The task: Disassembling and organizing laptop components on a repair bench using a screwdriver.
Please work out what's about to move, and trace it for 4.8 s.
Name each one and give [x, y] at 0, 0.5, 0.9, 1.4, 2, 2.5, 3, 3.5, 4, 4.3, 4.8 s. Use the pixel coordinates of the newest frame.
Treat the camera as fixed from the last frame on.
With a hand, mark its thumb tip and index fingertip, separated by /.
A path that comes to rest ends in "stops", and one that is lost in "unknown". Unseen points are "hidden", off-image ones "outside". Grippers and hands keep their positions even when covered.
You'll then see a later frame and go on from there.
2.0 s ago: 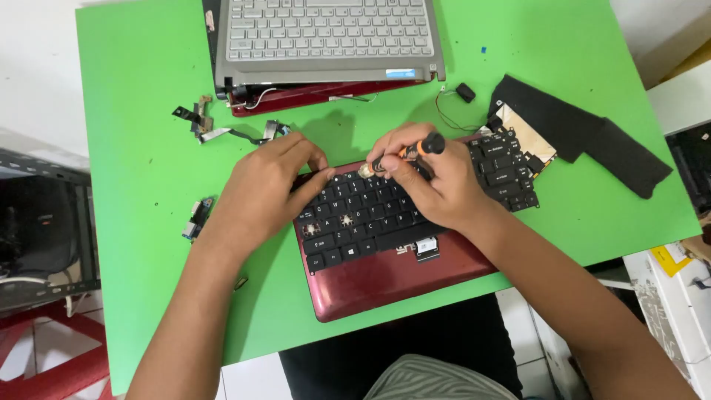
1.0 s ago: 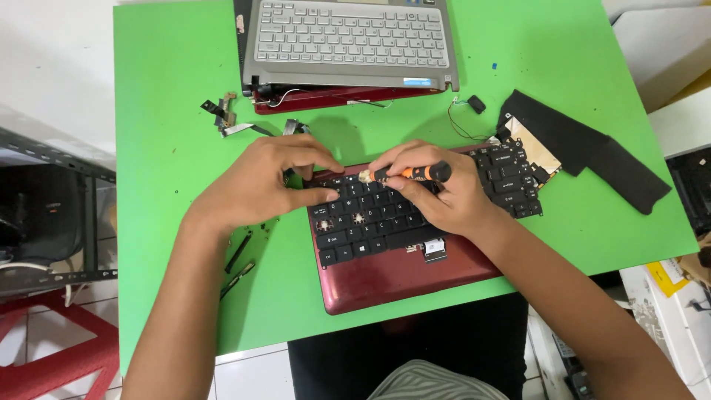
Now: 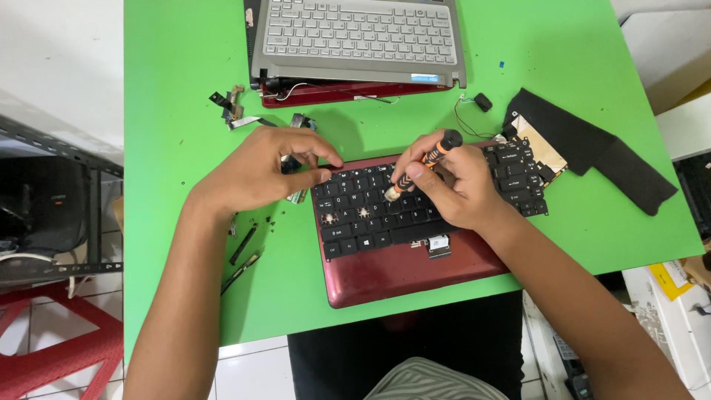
orange and black screwdriver: [423, 166] [418, 169] [409, 194] [400, 188] [369, 190] [370, 188] [382, 189] [407, 165] [408, 168] [419, 168] [420, 168]
right hand: [411, 163]/[411, 165] [403, 171]/[405, 172] [389, 198]/[393, 196] [379, 196]/[384, 194] [358, 200]/[356, 194] [359, 200]/[357, 196] [368, 201]/[366, 196] [390, 170]/[390, 166] [391, 171]/[386, 171] [401, 172]/[396, 174] [403, 173]/[398, 172]

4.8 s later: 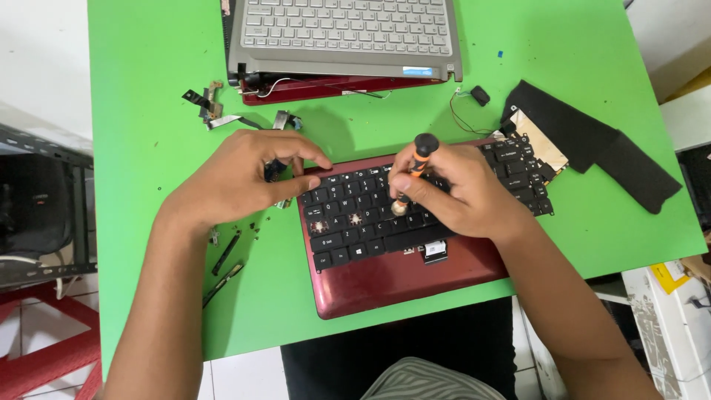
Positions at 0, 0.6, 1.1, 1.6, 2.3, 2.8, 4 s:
orange and black screwdriver: [414, 172] [414, 167] [418, 170] [432, 168] [436, 170] [501, 260] [494, 249]
right hand: [396, 177]/[390, 177] [398, 169]/[392, 171] [399, 176]/[396, 174] [411, 175]/[407, 173] [419, 177]/[412, 177] [484, 263]/[489, 256] [488, 247]/[485, 243]

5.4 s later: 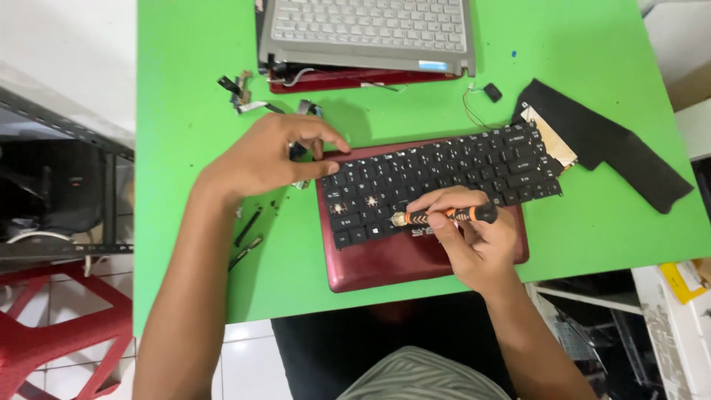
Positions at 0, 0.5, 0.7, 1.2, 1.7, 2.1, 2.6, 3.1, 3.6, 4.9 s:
orange and black screwdriver: [444, 216] [442, 213] [448, 208] [454, 204] [445, 210] [448, 209] [532, 173] [545, 161] [517, 139] [523, 170]
black laptop keyboard: [440, 184] [432, 195] [432, 195] [434, 197] [434, 194] [436, 186] [432, 193] [422, 190] [412, 187] [414, 180]
left hand: [337, 167]/[348, 149] [332, 165]/[350, 159] [331, 167]/[348, 161] [332, 166]/[349, 160] [332, 171]/[349, 162] [333, 174]/[351, 164] [326, 173]/[351, 159] [377, 188]/[391, 145] [403, 226]/[418, 169] [404, 224]/[423, 164]
right hand: [431, 215]/[434, 216] [433, 211]/[432, 211] [447, 206]/[442, 206] [451, 201]/[448, 202] [438, 204]/[433, 206] [438, 205]/[438, 203] [528, 172]/[524, 169] [557, 153]/[540, 154] [518, 127]/[504, 130] [513, 158]/[506, 163]

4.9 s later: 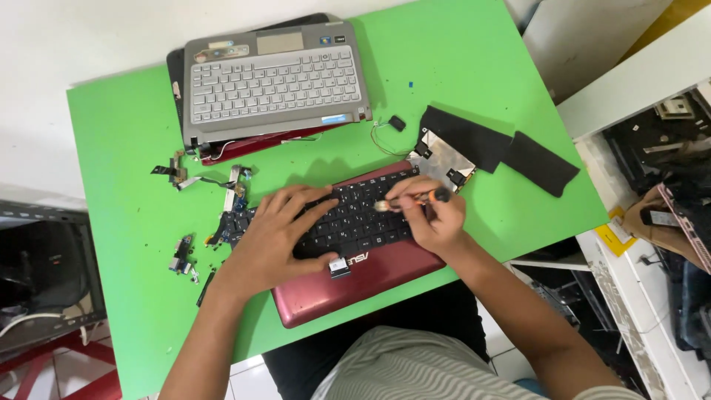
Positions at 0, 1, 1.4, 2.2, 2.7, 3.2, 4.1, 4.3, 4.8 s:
orange and black screwdriver: [412, 200] [414, 196] [397, 205] [389, 197] [388, 200] [389, 204] [384, 210] [382, 209] [349, 216]
right hand: [402, 193]/[399, 196] [400, 188]/[403, 203] [378, 207]/[393, 216] [378, 192]/[379, 202] [377, 197]/[379, 204] [372, 199]/[375, 209] [367, 210]/[372, 220] [365, 211]/[369, 221] [341, 220]/[358, 225]

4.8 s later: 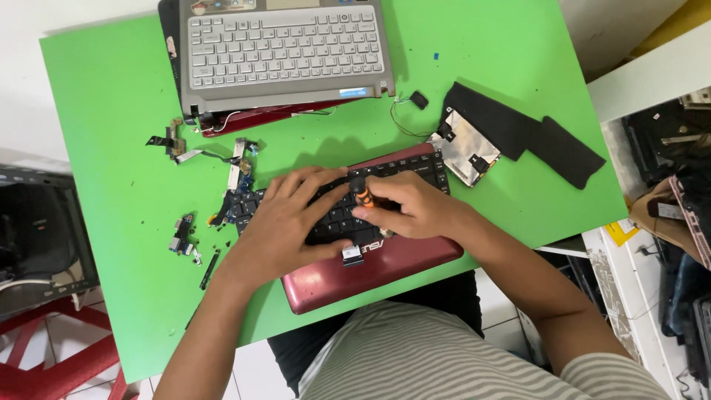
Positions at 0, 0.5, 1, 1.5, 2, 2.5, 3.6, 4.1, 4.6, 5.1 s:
orange and black screwdriver: [368, 203] [377, 195] [376, 194] [377, 195] [421, 205] [408, 254] [399, 273] [387, 269] [393, 266] [409, 254]
left hand: [344, 247]/[350, 193] [344, 247]/[349, 193] [345, 247]/[349, 193] [345, 247]/[349, 193] [345, 229]/[344, 186] [346, 227]/[341, 176] [353, 215]/[324, 168] stops
right hand: [360, 208]/[376, 214] [367, 195]/[370, 201] [361, 198]/[365, 204] [362, 196]/[363, 204] [410, 202]/[408, 200] [388, 248]/[397, 248] [379, 268]/[392, 269] [367, 266]/[382, 265] [374, 260]/[385, 263] [389, 243]/[398, 249]

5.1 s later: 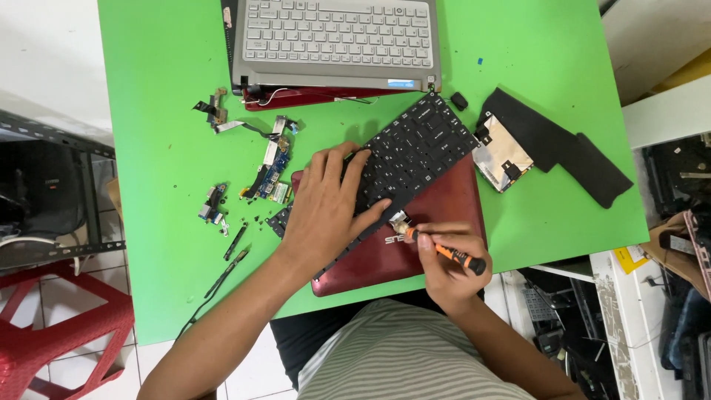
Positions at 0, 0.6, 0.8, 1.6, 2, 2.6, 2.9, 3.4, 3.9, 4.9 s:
orange and black screwdriver: [440, 247] [456, 229] [451, 235] [512, 200] [500, 213] [495, 209] [502, 209] [493, 209] [489, 209] [523, 203]
left hand: [386, 203]/[367, 154] [385, 201]/[367, 151] [385, 202]/[367, 152] [386, 203]/[368, 152] [384, 204]/[369, 152] [384, 204]/[370, 153] [386, 205]/[371, 152] [385, 205]/[370, 152] [386, 205]/[369, 152] [379, 185]/[370, 144]
right hand: [421, 234]/[430, 240] [435, 215]/[446, 225] [432, 219]/[441, 228] [497, 182]/[507, 194] [487, 195]/[496, 206] [482, 195]/[489, 204] [490, 193]/[496, 202] [480, 196]/[490, 203] [474, 195]/[483, 201] [517, 185]/[522, 191]

